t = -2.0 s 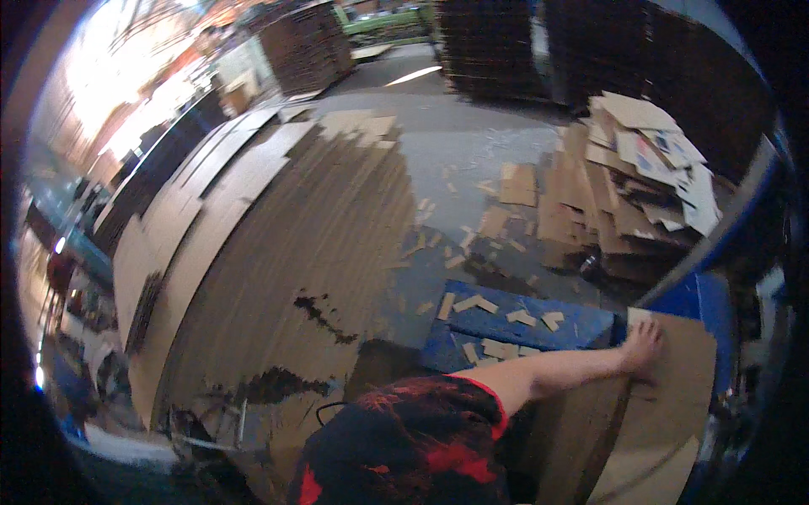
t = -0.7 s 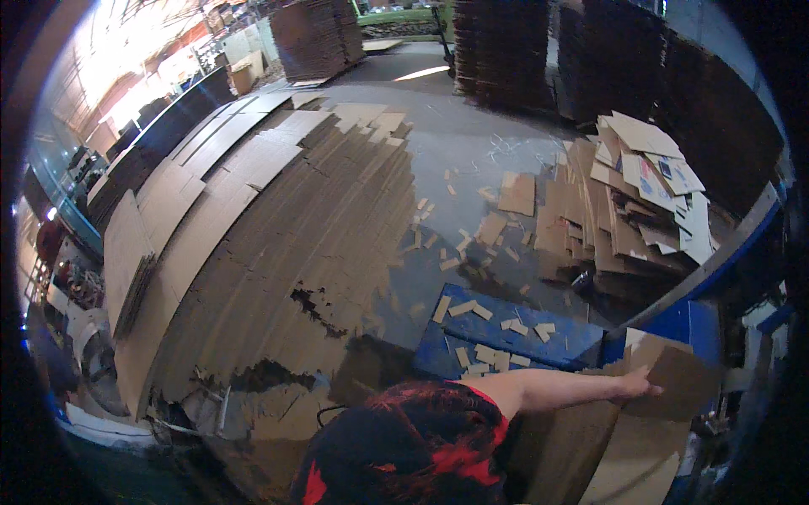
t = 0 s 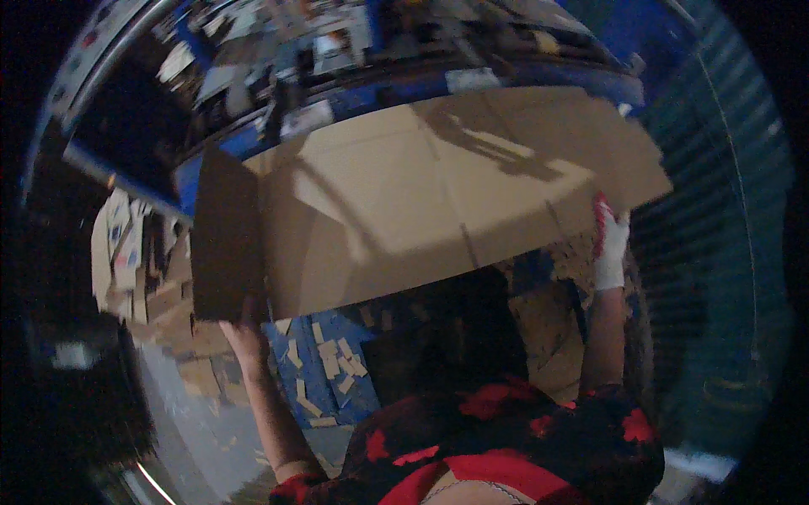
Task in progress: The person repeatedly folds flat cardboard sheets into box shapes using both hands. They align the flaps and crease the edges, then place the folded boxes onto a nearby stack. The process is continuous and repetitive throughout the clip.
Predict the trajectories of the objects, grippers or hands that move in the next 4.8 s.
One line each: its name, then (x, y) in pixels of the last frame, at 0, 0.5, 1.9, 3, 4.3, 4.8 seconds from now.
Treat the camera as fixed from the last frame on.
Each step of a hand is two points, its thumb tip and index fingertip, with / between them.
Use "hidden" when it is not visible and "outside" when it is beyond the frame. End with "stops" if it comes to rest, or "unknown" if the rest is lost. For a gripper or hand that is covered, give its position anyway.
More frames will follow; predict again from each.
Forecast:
printed brown cardboard box blank: (432, 196) (404, 173) hidden hidden hidden hidden
printed brown cardboard box blank: hidden (423, 247) (374, 216) (387, 105) hidden hidden
printed brown cardboard box blank: hidden hidden hidden (419, 194) (449, 191) (401, 154)
left hand: (247, 297)/(239, 283) (301, 245)/(294, 203) (254, 306)/(232, 316) (306, 156)/(304, 127) (236, 296)/(221, 280) (309, 213)/(313, 183)
right hand: (598, 204)/(607, 194) (507, 212)/(480, 188) (587, 211)/(609, 195) (469, 126)/(443, 113) (585, 225)/(607, 204) (503, 174)/(474, 164)

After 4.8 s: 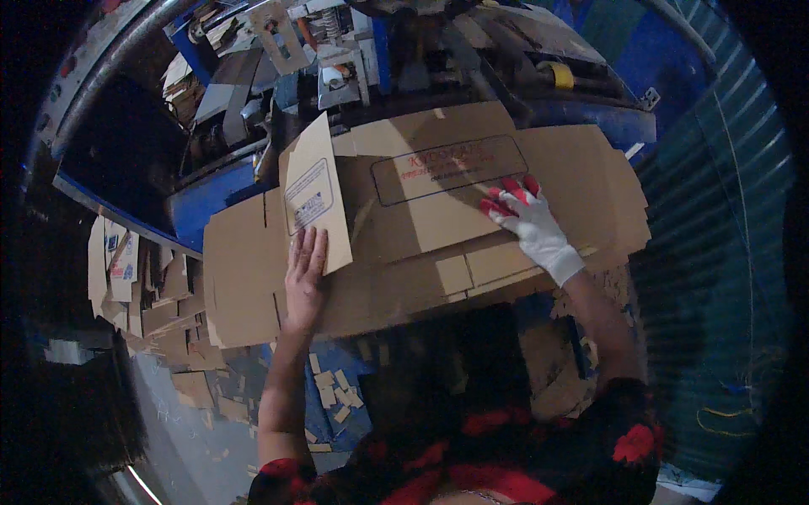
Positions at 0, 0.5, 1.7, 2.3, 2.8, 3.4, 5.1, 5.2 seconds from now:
printed brown cardboard box blank: (411, 192) (390, 99) hidden hidden hidden hidden hidden hidden
printed brown cardboard box blank: (430, 273) (430, 273) (445, 253) (398, 146) hidden hidden hidden hidden
printed brown cardboard box blank: hidden hidden hidden (431, 247) (431, 247) (453, 259) hidden hidden
left hand: (311, 257)/(316, 226) (311, 136)/(305, 110) (265, 349)/(237, 314) (313, 202)/(310, 170) (269, 222)/(259, 205) (234, 339)/(202, 331) (252, 322)/(222, 320) (254, 329)/(222, 327)
right hand: (518, 221)/(488, 210) (475, 113)/(457, 91) (561, 305)/(568, 273) (495, 174)/(467, 158) (517, 157)/(525, 134) (622, 294)/(632, 287) (584, 259)/(603, 231) (588, 268)/(609, 241)

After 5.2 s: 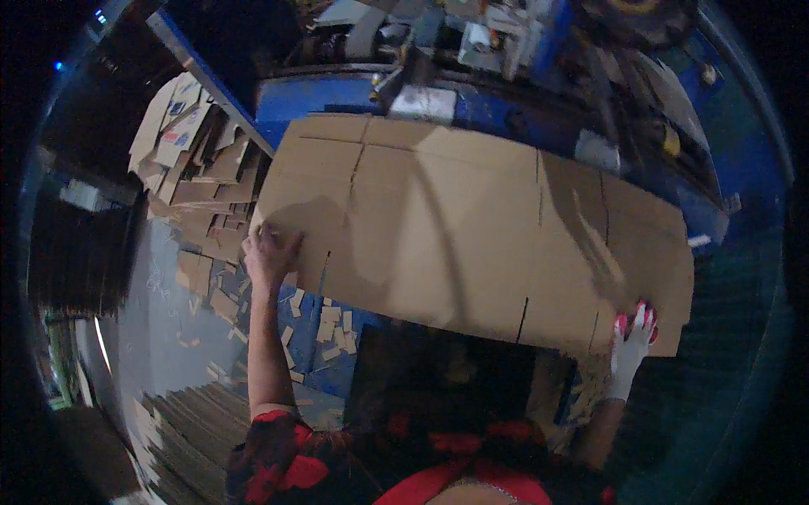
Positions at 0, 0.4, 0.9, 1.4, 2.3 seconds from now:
printed brown cardboard box blank: (480, 235) (531, 265) (495, 237) (505, 187) hidden
left hand: (296, 239)/(264, 226) (279, 246)/(250, 217) (405, 272)/(431, 248) (399, 212)/(418, 186) (355, 170)/(342, 147)
right hand: (623, 322)/(651, 307) (649, 346)/(662, 338) (571, 332)/(560, 304) (572, 271)/(563, 244) (623, 218)/(640, 198)

